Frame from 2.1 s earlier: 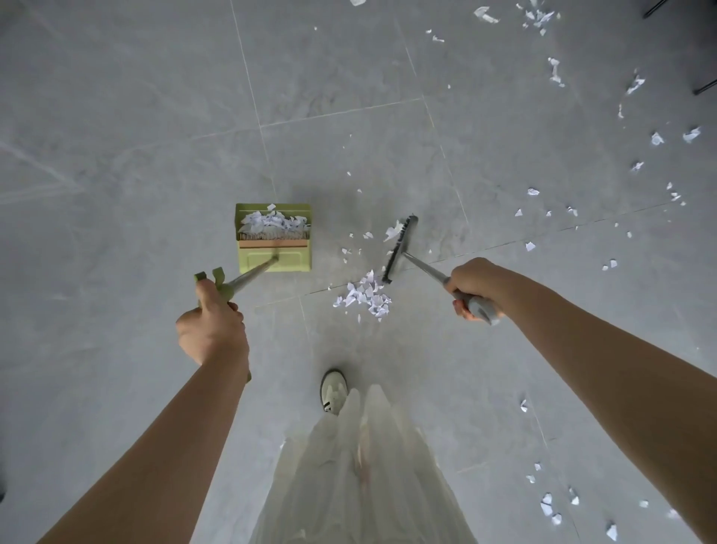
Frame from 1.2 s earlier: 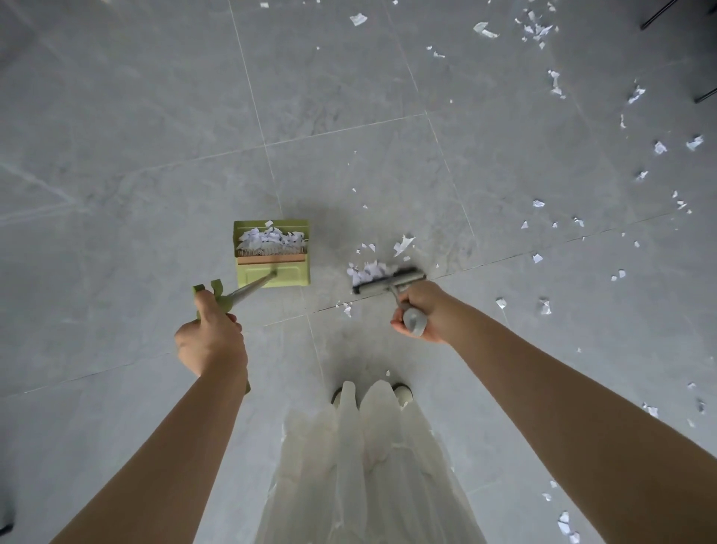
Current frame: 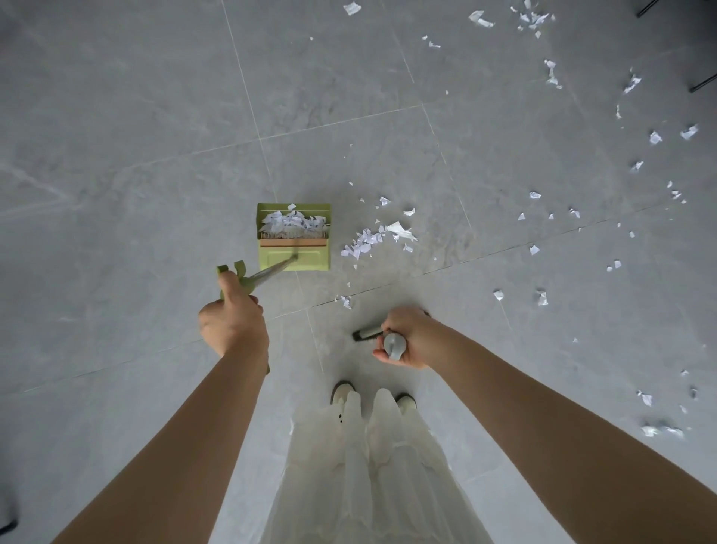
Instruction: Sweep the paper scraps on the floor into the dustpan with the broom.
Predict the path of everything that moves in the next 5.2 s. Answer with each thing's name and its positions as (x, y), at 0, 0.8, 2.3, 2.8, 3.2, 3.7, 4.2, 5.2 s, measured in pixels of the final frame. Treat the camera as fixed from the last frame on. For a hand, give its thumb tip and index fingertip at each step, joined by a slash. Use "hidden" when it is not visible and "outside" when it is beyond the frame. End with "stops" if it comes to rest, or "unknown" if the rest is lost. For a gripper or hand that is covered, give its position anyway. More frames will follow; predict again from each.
green long-handled dustpan: (294, 249) (291, 182) (381, 71) (359, 40) (340, 29) (333, 29) (358, 23) outside
gray broom: (390, 334) (392, 266) (437, 144) (409, 126) (425, 68) (400, 55) (453, 62) (459, 89)
pile of white paper scraps: (374, 238) (374, 238) (374, 238) (374, 238) (432, 81) (426, 68) (442, 60) (442, 49)
left hand: (220, 274)/(253, 299) (232, 210)/(269, 235) (336, 104)/(363, 119) (309, 67)/(336, 81) (291, 56)/(317, 72) (285, 51)/(310, 68) (311, 34)/(336, 55) (332, 0)/(354, 28)
right hand: (385, 335)/(384, 334) (433, 282)/(430, 284) (493, 149)/(498, 143) (464, 136)/(463, 128) (457, 86)/(464, 83) (433, 67)/(437, 57) (502, 81)/(507, 83) (468, 87)/(466, 82)

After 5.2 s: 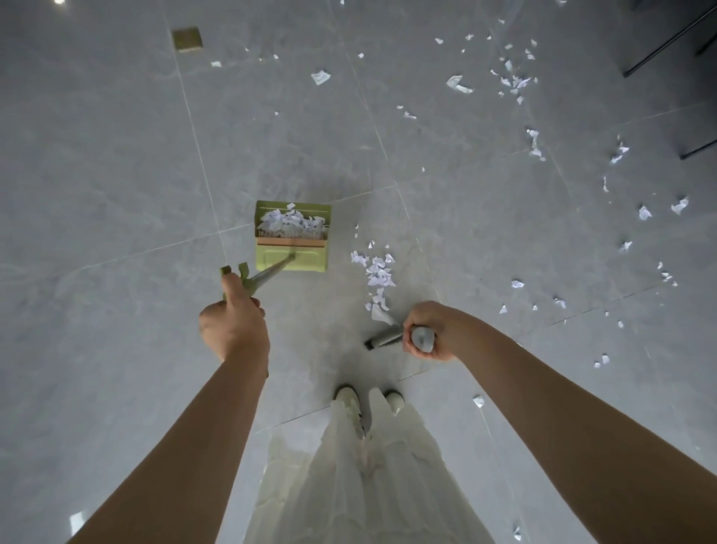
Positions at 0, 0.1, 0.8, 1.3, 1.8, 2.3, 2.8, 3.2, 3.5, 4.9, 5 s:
green long-handled dustpan: (291, 248) (286, 241) (288, 151) (280, 110) (244, 109) (209, 117) (233, 89) (228, 53) (207, 52) (197, 121) (197, 118)
gray broom: (399, 337) (390, 314) (389, 159) (388, 160) (320, 182) (332, 108) (364, 83) (351, 63) (317, 74) (313, 104) (302, 106)
pile of white paper scraps: (379, 280) (377, 273) (371, 161) (349, 137) (349, 137) (330, 134) (337, 133) (337, 133) (316, 125) (257, 80) (257, 80)
left hand: (225, 276)/(257, 301) (223, 271)/(255, 295) (215, 176)/(246, 198) (202, 124)/(237, 151) (161, 132)/(194, 155) (134, 131)/(166, 161) (140, 99)/(169, 127) (140, 64)/(167, 92) (115, 51)/(139, 80) (120, 100)/(107, 132) (125, 98)/(110, 133)
right hand: (410, 333)/(407, 329) (401, 308)/(397, 303) (403, 171)/(398, 157) (402, 159)/(400, 155) (324, 174)/(320, 171) (348, 128)/(342, 118) (378, 100)/(381, 101) (375, 83)/(372, 86) (343, 99)/(347, 97) (324, 132)/(322, 131) (310, 133)/(306, 133)

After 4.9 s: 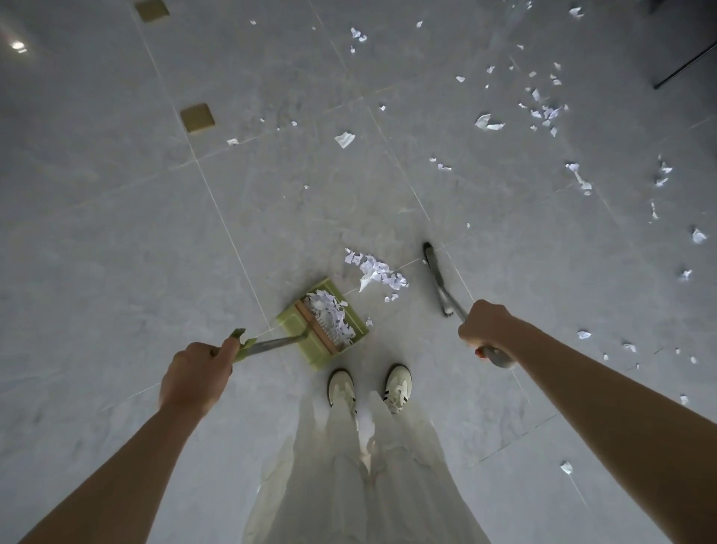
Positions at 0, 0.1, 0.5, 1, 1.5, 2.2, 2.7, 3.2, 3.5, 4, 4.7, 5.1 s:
green long-handled dustpan: (314, 330) (314, 327) (321, 317) (326, 312) (329, 308) (329, 316) (335, 308) (330, 250) (329, 225) (337, 181) (283, 106) (217, 50)
gray broom: (449, 298) (440, 306) (397, 312) (410, 305) (393, 268) (383, 311) (378, 312) (380, 253) (386, 210) (400, 147) (402, 128) (319, 83)
pile of white paper scraps: (375, 273) (375, 273) (365, 268) (350, 268) (351, 265) (343, 294) (338, 291) (331, 231) (329, 207) (333, 172) (284, 105) (226, 55)
left hand: (232, 334)/(225, 377) (238, 332)/(228, 376) (269, 309)/(263, 348) (272, 298)/(263, 332) (278, 293)/(268, 328) (291, 305)/(292, 338) (279, 306)/(290, 336) (287, 279)/(301, 303) (283, 254)/(297, 277) (286, 207)/(306, 234) (224, 143)/(254, 174) (139, 82)/(170, 113)
right hand: (474, 338)/(473, 339) (458, 342)/(459, 347) (412, 353)/(417, 354) (457, 344)/(462, 345) (431, 316)/(428, 310) (432, 363)/(425, 358) (436, 374)/(428, 365) (442, 314)/(440, 306) (445, 269)/(447, 270) (462, 188)/(464, 192) (421, 150)/(421, 147) (323, 106)/(315, 93)

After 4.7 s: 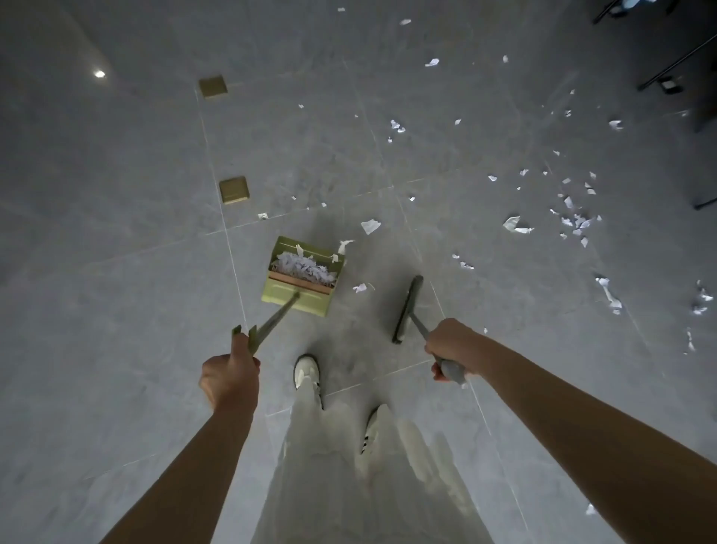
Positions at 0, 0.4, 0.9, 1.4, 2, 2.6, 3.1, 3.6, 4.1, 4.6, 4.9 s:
green long-handled dustpan: (299, 287) (246, 221) (190, 165) (166, 139) (208, 89) (219, 51) (244, 52) (291, 34) (320, 12) outside outside
gray broom: (417, 322) (339, 266) (280, 188) (251, 206) (328, 126) (280, 138) (311, 109) (380, 78) (413, 53) (433, 51) (423, 26)
pile of white paper scraps: (304, 267) (250, 202) (192, 147) (165, 121) (202, 71) (215, 34) (241, 35) (289, 18) outside outside outside
small cluster of white paper scraps: (360, 245) (360, 245) (298, 187) (265, 138) (316, 113) (346, 93) (346, 93) (373, 99) (411, 91) stops
left hand: (233, 327)/(257, 360) (164, 256)/(189, 284) (121, 195)/(150, 223) (109, 164)/(147, 194) (152, 114)/(181, 132) (160, 76)/(184, 91) (189, 72)/(211, 86) (235, 51)/(253, 67) (266, 15)/(281, 42) outside/(286, 1) outside
right hand: (434, 348)/(434, 352) (340, 288)/(333, 279) (297, 219)/(294, 214) (302, 230)/(304, 232) (366, 136)/(370, 142) (333, 142)/(335, 149) (357, 120)/(359, 112) (417, 93)/(416, 90) (438, 69)/(439, 63) (447, 69)/(447, 53) unknown

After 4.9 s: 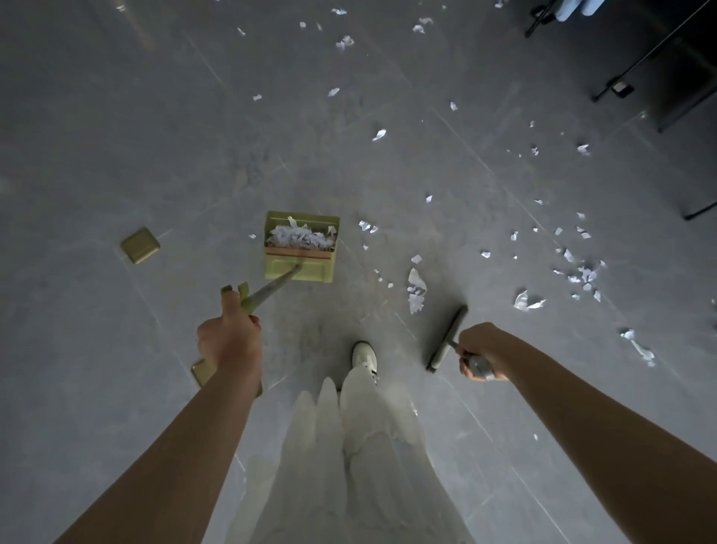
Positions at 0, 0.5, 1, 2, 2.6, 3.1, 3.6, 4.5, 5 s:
green long-handled dustpan: (300, 258) (279, 185) (243, 144) (160, 105) (146, 105) (205, 113) (253, 121) (261, 160) (252, 159)
gray broom: (444, 303) (401, 243) (363, 189) (236, 170) (224, 169) (304, 150) (373, 130) (357, 139) (307, 152)
pile of white paper scraps: (300, 237) (277, 165) (243, 124) (155, 84) (143, 86) (206, 94) (262, 105) (277, 156) (267, 153)
small cluster of white paper scraps: (416, 289) (402, 237) (338, 178) (291, 149) (291, 149) (308, 137) (327, 130) (316, 118) (277, 117)
left hand: (231, 292)/(249, 314) (217, 215)/(239, 242) (175, 168)/(196, 191) (85, 127)/(116, 151) (71, 126)/(98, 149) (119, 128)/(140, 155) (159, 129)/(169, 155) (201, 149)/(192, 175) (213, 135)/(202, 175)

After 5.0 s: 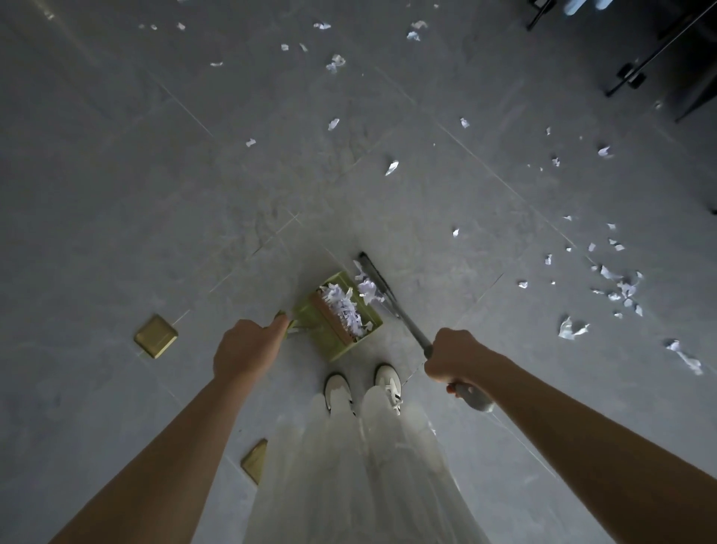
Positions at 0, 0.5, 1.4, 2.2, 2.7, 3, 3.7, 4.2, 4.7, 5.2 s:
green long-handled dustpan: (328, 321) (316, 330) (318, 332) (322, 301) (307, 256) (304, 242) (312, 148) (312, 99) (261, 73) (165, 25)
gray broom: (399, 312) (375, 339) (399, 326) (374, 302) (367, 250) (366, 230) (434, 149) (471, 159) (411, 116) (294, 40)
pile of white paper scraps: (344, 310) (335, 316) (337, 316) (329, 283) (311, 234) (309, 220) (315, 125) (311, 76) (257, 48) (158, 0)
left hand: (285, 312)/(269, 347) (284, 318)/(272, 363) (285, 320)/(278, 361) (267, 311)/(270, 342) (266, 278)/(278, 307) (265, 261)/(277, 290) (277, 180)/(293, 205) (267, 133)/(283, 150) (225, 105)/(242, 122) (135, 60)/(155, 72)
right hand: (434, 363)/(438, 362) (421, 392)/(430, 385) (437, 368)/(442, 367) (428, 360)/(429, 346) (422, 314)/(424, 300) (421, 283)/(426, 279) (466, 173)/(466, 172) (488, 175)/(489, 183) (423, 133)/(420, 125) (311, 56)/(306, 46)

